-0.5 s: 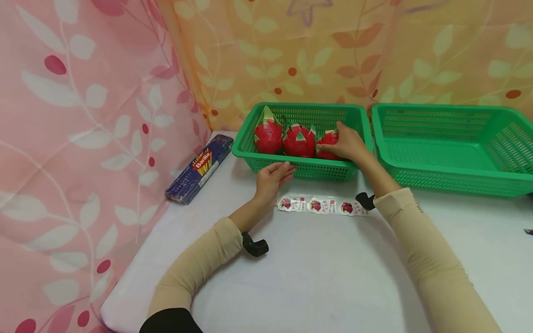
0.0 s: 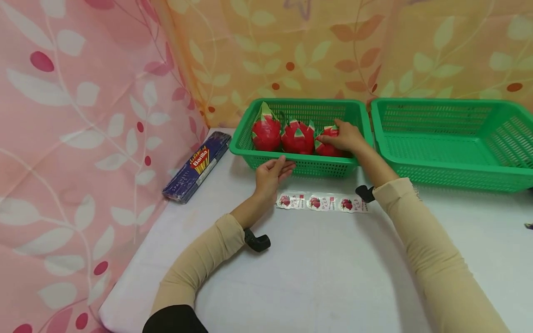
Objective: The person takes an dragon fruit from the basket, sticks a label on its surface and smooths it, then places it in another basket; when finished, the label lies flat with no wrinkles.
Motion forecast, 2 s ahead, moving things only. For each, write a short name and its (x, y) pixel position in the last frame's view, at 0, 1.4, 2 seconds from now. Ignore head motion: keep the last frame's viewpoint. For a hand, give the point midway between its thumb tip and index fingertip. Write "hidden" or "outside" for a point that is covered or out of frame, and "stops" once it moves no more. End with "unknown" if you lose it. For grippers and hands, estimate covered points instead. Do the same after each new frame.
red dragon fruit: (331, 142) (333, 139) (345, 122)
right hand: (328, 128) (330, 119) (349, 95)

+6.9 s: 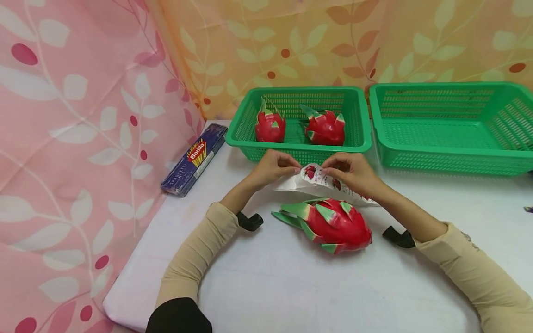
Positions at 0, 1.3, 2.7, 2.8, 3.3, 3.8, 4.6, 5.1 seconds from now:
red dragon fruit: (336, 226) (336, 226) (336, 212) (338, 211) (334, 213) (331, 212) (329, 214) (327, 215)
label backing strip: (321, 183) (328, 198) stops
white dragon fruit label sticker: (314, 174) (345, 198) (361, 217) (361, 214) (354, 217) (348, 223) (345, 221) (343, 222)
left hand: (300, 171) (338, 185) (354, 220) (358, 218) (342, 219) (341, 226) (333, 224) (323, 204)
right hand: (322, 171) (354, 192) (361, 206) (361, 203) (363, 204) (358, 225) (358, 228) (343, 194)

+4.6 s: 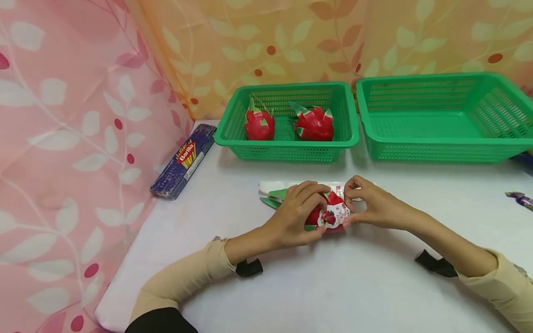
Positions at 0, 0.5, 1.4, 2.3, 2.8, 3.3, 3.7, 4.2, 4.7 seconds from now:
red dragon fruit: (320, 209) (318, 211) (317, 215) (455, 93) (471, 121) stops
white dragon fruit label sticker: (335, 216) (333, 217) (332, 227) (467, 106) (475, 128) (471, 129) stops
left hand: (324, 219) (313, 200) (258, 148) stops
right hand: (349, 222) (333, 190) (303, 204) (469, 68) (485, 98) unknown

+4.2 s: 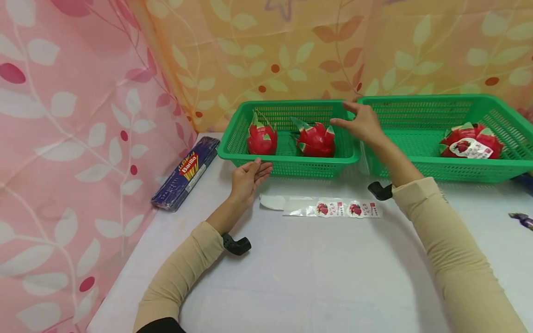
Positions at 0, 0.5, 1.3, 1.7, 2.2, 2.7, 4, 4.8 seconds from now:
red dragon fruit: (316, 141) (316, 142) (318, 130) (338, 131) (331, 234) (328, 241) stops
label backing strip: (321, 207) (321, 207) (321, 207) (321, 207) (321, 207) (321, 207) (318, 198) (321, 196)
white dragon fruit label sticker: (331, 209) (331, 209) (331, 209) (331, 209) hidden hidden (328, 202) (334, 194)
left hand: (262, 159) (262, 159) (262, 159) (262, 159) (261, 159) (261, 158) (312, 188) (308, 185)
right hand: (338, 109) (314, 123) (315, 109) (334, 108) (316, 219) (314, 225) (331, 197) (331, 184)

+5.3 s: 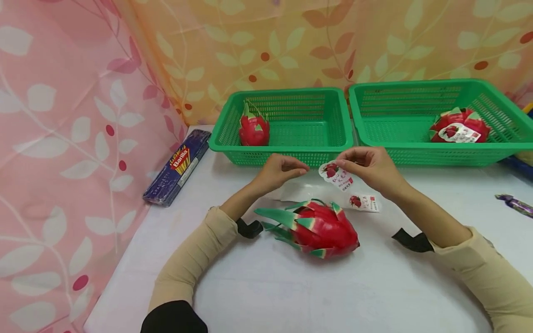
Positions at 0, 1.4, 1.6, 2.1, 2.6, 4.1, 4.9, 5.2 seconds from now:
red dragon fruit: (321, 229) (327, 229) (326, 230) (326, 230) (325, 230) (322, 233) (341, 200) (370, 146)
white dragon fruit label sticker: (336, 175) (342, 232) (340, 232) (340, 232) (340, 232) (331, 236) (358, 206) (392, 152)
left hand: (308, 171) (326, 227) (326, 226) (338, 235) (331, 236) (261, 155) (257, 152) (257, 152)
right hand: (337, 163) (352, 222) (347, 221) (346, 234) unknown

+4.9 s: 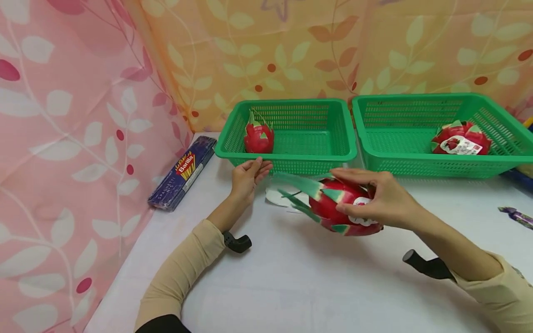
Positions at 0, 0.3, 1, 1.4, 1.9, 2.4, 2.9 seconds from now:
red dragon fruit: (345, 206) (374, 154) (423, 132) (419, 141) stops
white dragon fruit label sticker: (362, 212) (396, 160) (430, 135) (424, 146) stops
left hand: (262, 158) (262, 158) (262, 158) (259, 158) (249, 156) stops
right hand: (336, 189) (378, 131) (429, 110) (414, 124) (410, 111) (307, 108) (263, 119)

